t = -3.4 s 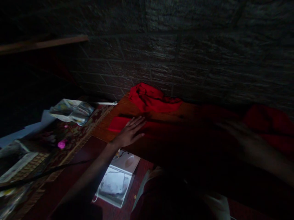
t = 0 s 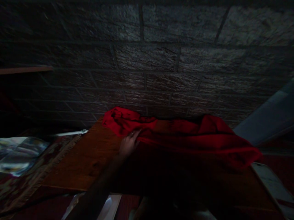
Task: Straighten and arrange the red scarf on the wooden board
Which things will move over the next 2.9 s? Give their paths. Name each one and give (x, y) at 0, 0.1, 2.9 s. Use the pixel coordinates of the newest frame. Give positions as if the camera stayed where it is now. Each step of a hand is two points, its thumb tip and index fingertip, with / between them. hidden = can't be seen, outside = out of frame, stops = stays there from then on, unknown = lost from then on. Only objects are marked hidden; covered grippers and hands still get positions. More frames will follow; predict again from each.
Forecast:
right hand: (160, 142)/(160, 139) (163, 150)/(162, 148) unknown

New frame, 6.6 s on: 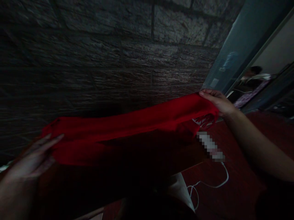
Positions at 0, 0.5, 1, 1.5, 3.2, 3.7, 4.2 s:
long red fringed scarf: (140, 122) (143, 138) (143, 148) (138, 131) (177, 128) (178, 129) (176, 125)
right hand: (199, 94)/(198, 96) (203, 139)/(200, 138) (169, 140)/(165, 128) (134, 121)/(131, 112) unknown

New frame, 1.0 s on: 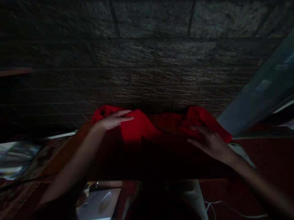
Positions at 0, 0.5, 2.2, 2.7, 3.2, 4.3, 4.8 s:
long red fringed scarf: (163, 142) (162, 125) (201, 131) (201, 133) (199, 128) (193, 128) (192, 128)
left hand: (137, 118)/(138, 112) (160, 107)/(159, 97) (186, 121)/(185, 120) (187, 126)/(185, 126) (192, 107)/(190, 108) (201, 102)/(200, 103) (198, 101)/(196, 103)
right hand: (190, 141)/(188, 128) (160, 115)/(158, 106) unknown

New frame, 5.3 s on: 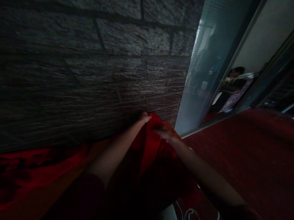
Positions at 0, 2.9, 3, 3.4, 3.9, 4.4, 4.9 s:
long red fringed scarf: (151, 147) (124, 170) (123, 170) (124, 174) (120, 173) (117, 175) (118, 173)
left hand: (153, 115)/(151, 117) (42, 195)/(48, 190) (42, 195)/(48, 189) (28, 219)/(18, 201) (40, 206)/(51, 181) (35, 209)/(51, 182) outside/(47, 185)
right hand: (152, 130)/(152, 128) (152, 141)/(154, 136) (148, 146)/(148, 138) (85, 197)/(74, 189) outside outside/(80, 217) (87, 196)/(76, 186)

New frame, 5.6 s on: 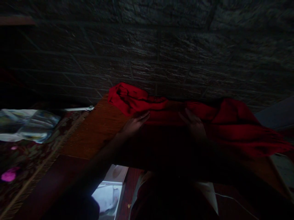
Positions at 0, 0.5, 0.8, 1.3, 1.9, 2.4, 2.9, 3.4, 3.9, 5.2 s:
long red fringed scarf: (204, 130) (205, 131) (207, 131) (206, 130) (201, 130) (197, 127) (190, 125) (203, 127) (198, 125) (201, 126)
left hand: (143, 123)/(151, 115) (140, 121)/(143, 112) (140, 121)/(143, 112) (144, 124)/(146, 115) (153, 124)/(152, 112) (147, 119)/(147, 114) (151, 112)/(146, 110) (150, 113)/(145, 111) (150, 113)/(144, 111) (147, 118)/(148, 108)
right hand: (186, 123)/(178, 114) (183, 130)/(175, 122) (184, 129)/(176, 122) (184, 130)/(178, 122) (166, 122)/(169, 112) (193, 125)/(193, 116) (266, 127)/(261, 126) outside/(293, 129) (274, 126)/(274, 125) (205, 137)/(212, 116)

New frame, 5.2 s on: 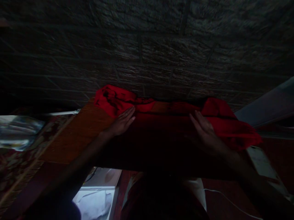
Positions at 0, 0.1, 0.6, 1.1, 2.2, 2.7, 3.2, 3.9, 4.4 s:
long red fringed scarf: (184, 125) (189, 125) (187, 125) (191, 125) (191, 125) (192, 126) (194, 125) (184, 123) (179, 125)
left hand: (134, 119)/(135, 110) (133, 123)/(135, 113) (131, 126)/(133, 115) (129, 128)/(133, 120) (125, 127)/(127, 124) (127, 127)/(127, 123) (141, 125)/(141, 114) (137, 123)/(139, 114) (136, 115)/(133, 113)
right hand: (188, 135)/(191, 115) (167, 133)/(168, 115) (153, 129)/(154, 117) (153, 129)/(152, 118) (154, 131)/(149, 129) (154, 131)/(151, 130) (153, 127)/(152, 128) (149, 164)/(144, 148) (243, 137)/(243, 119)

